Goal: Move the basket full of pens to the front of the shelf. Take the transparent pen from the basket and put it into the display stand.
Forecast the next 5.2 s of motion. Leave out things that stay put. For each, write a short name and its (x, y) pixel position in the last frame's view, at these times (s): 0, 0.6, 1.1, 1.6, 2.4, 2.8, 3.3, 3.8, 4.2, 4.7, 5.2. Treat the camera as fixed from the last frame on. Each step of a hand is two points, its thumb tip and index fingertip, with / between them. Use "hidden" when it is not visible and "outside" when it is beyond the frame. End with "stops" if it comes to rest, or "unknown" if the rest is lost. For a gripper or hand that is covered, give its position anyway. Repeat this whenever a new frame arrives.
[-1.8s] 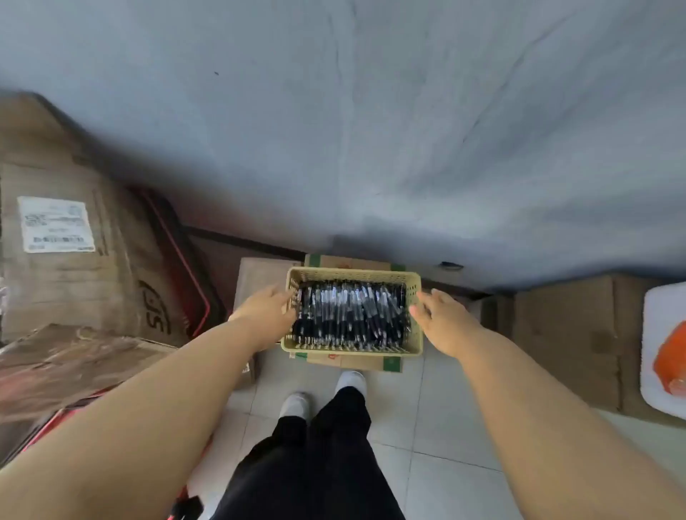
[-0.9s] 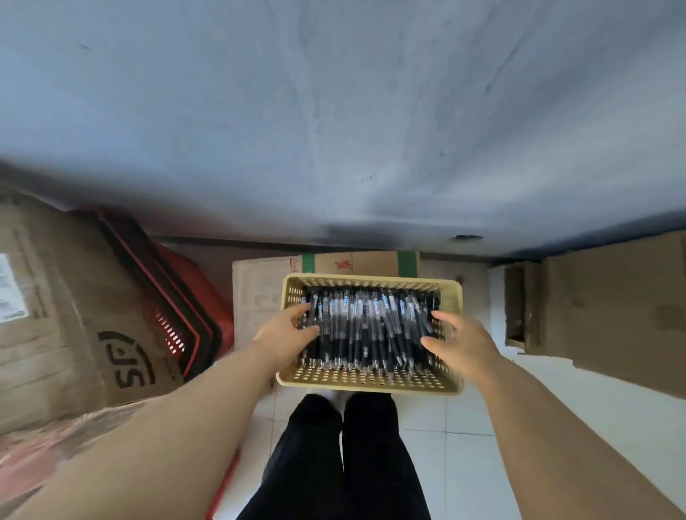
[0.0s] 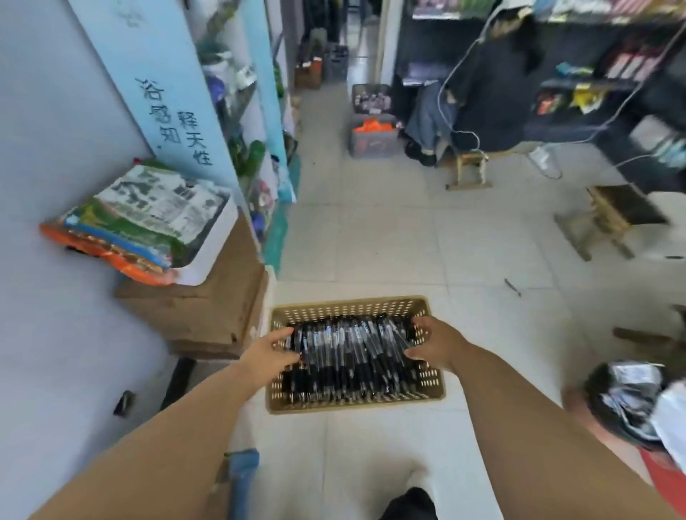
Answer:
yellow plastic basket of pens: (354, 356) (573, 335) (593, 244) (671, 206) outside outside outside outside outside outside outside
left hand: (299, 359)/(294, 330) (534, 304)/(533, 283) (570, 211)/(573, 201) (647, 170)/(647, 164) outside outside outside outside outside outside outside
right hand: (405, 355)/(413, 319) (643, 352)/(642, 339) (659, 256)/(661, 259) outside outside outside outside outside outside outside outside

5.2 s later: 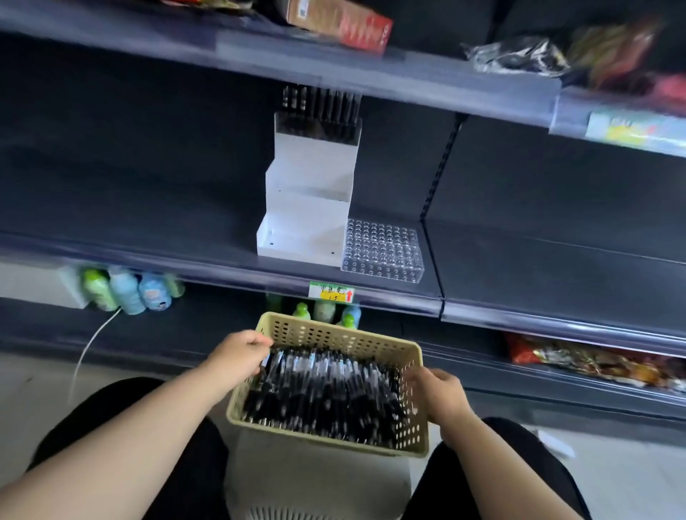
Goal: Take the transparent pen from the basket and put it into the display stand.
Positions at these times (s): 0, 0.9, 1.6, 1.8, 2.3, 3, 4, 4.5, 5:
transparent pen with black grip: hidden hidden hidden hidden (367, 351) (445, 218) (423, 232) stops
transparent pen with black grip: hidden hidden hidden hidden (349, 340) (357, 221) (377, 215) (432, 217) (425, 236)
left hand: (263, 347)/(273, 345) (286, 362)/(293, 360) (341, 386)/(328, 394) (343, 394)/(325, 398) (352, 371)/(346, 367) (365, 240)/(371, 233) (387, 237)/(389, 226) (429, 236)/(427, 232) (422, 250)/(418, 247)
right hand: (409, 374)/(408, 382) (389, 377)/(387, 380) (370, 393)/(380, 394) (370, 394)/(377, 399) (366, 367)/(366, 364) (438, 224)/(439, 223) (424, 235)/(429, 228) (443, 244)/(440, 239) (435, 251)/(432, 247)

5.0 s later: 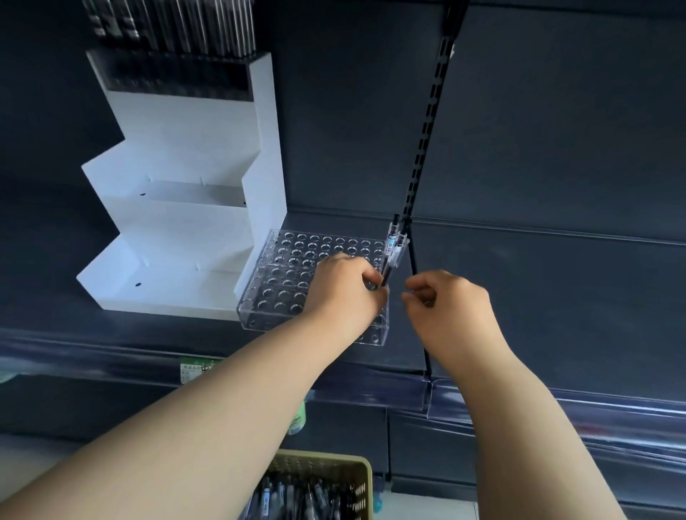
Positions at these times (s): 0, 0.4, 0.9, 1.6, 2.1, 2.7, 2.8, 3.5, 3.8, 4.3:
transparent pen with black grip: hidden hidden hidden hidden hidden (248, 459) (276, 434) (401, 260) (389, 273) (390, 273)
transparent pen with black grip: hidden hidden hidden hidden hidden (196, 453) (179, 426) (281, 261) (274, 261) (339, 259)
left hand: (388, 283)/(382, 277) (385, 285)/(375, 280) (265, 395)/(272, 358) outside (229, 517)/(230, 508) (187, 480)/(196, 456) (175, 444)/(183, 418) (290, 275)/(289, 269) (283, 278)/(284, 267) (343, 279)/(343, 265)
right hand: (408, 288)/(405, 278) (405, 293)/(403, 283) (320, 366)/(321, 352) outside outside/(282, 514) (244, 478)/(260, 440) (273, 434)/(282, 412) (394, 270)/(399, 269) (383, 281)/(390, 280) (397, 288)/(404, 277)

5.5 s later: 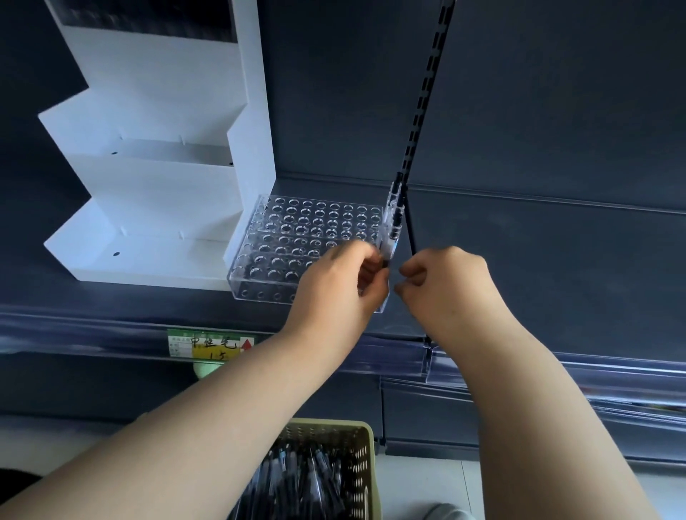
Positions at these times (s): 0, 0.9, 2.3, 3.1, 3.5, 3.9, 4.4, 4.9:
transparent pen with black grip: hidden hidden hidden (309, 440) (356, 195) (376, 184) (358, 186) (365, 207)
transparent pen with black grip: hidden hidden (245, 457) (180, 431) (259, 244) (252, 226) (240, 228) (231, 229)
left hand: (383, 269)/(383, 259) (204, 463)/(214, 432) (232, 490)/(234, 487) (180, 439)/(167, 444) (261, 256)/(255, 242) (259, 226)/(261, 214) (240, 229)/(252, 214) (229, 235)/(243, 212)
right hand: (407, 279)/(405, 276) (307, 427)/(303, 418) (246, 515)/(271, 507) (288, 438)/(305, 417) (370, 156)/(392, 141) (396, 148)/(390, 149) (383, 150)/(386, 165) (387, 162)/(384, 158)

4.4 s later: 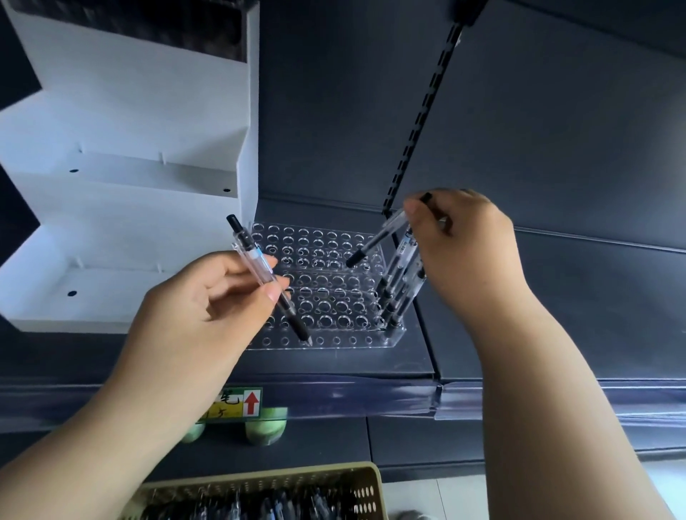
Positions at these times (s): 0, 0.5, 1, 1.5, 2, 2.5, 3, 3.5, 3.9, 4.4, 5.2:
transparent pen with black grip: (387, 231) (391, 251) (396, 254) (396, 254) (390, 255) (381, 256) (410, 248) hidden hidden hidden hidden
transparent pen with black grip: (269, 280) (259, 281) (253, 279) (252, 278) (254, 278) (253, 275) (384, 227) (382, 248) stops
left hand: (285, 289)/(287, 265) (273, 297)/(277, 264) (271, 292)/(272, 264) (266, 285)/(269, 261) (268, 287)/(272, 266) (269, 281)/(272, 264) (389, 241)/(392, 224) (388, 268)/(384, 258) (377, 285)/(364, 263) outside/(238, 475) outside
right hand: (414, 196)/(408, 207) (413, 206)/(406, 200) (457, 206)/(427, 200) (471, 237)/(439, 234) (443, 220)/(420, 233) (394, 210)/(400, 194) (448, 213)/(421, 215) (452, 230)/(430, 230) (453, 236)/(432, 223) (334, 455)/(325, 426) outside

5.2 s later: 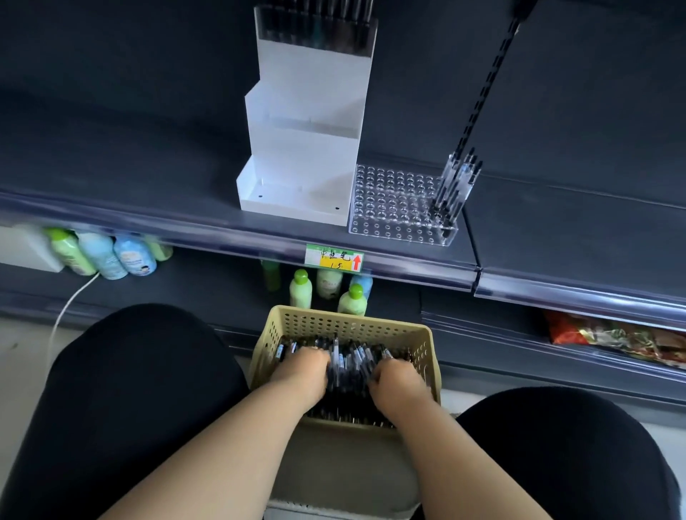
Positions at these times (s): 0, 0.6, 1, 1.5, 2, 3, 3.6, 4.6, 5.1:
transparent pen with black grip: hidden hidden hidden (369, 338) (415, 254) (459, 172) (453, 178) hidden hidden
transparent pen with black grip: hidden hidden hidden (355, 341) (366, 266) (386, 172) (380, 176) (455, 188) (459, 182)
left hand: (314, 370)/(323, 369) (334, 359)/(328, 368) (331, 376)/(334, 378) (353, 359)/(351, 353) (375, 275)/(365, 261) (393, 170)/(384, 171) (386, 174)/(380, 173) (463, 188)/(456, 184) (449, 204)/(439, 196)
right hand: (377, 381)/(375, 381) (369, 373)/(367, 372) (378, 377)/(374, 364) (362, 349)/(367, 352) (418, 237)/(419, 257) (462, 149)/(463, 149) (456, 154)/(465, 147) (479, 161)/(475, 158) (473, 156)/(467, 150)

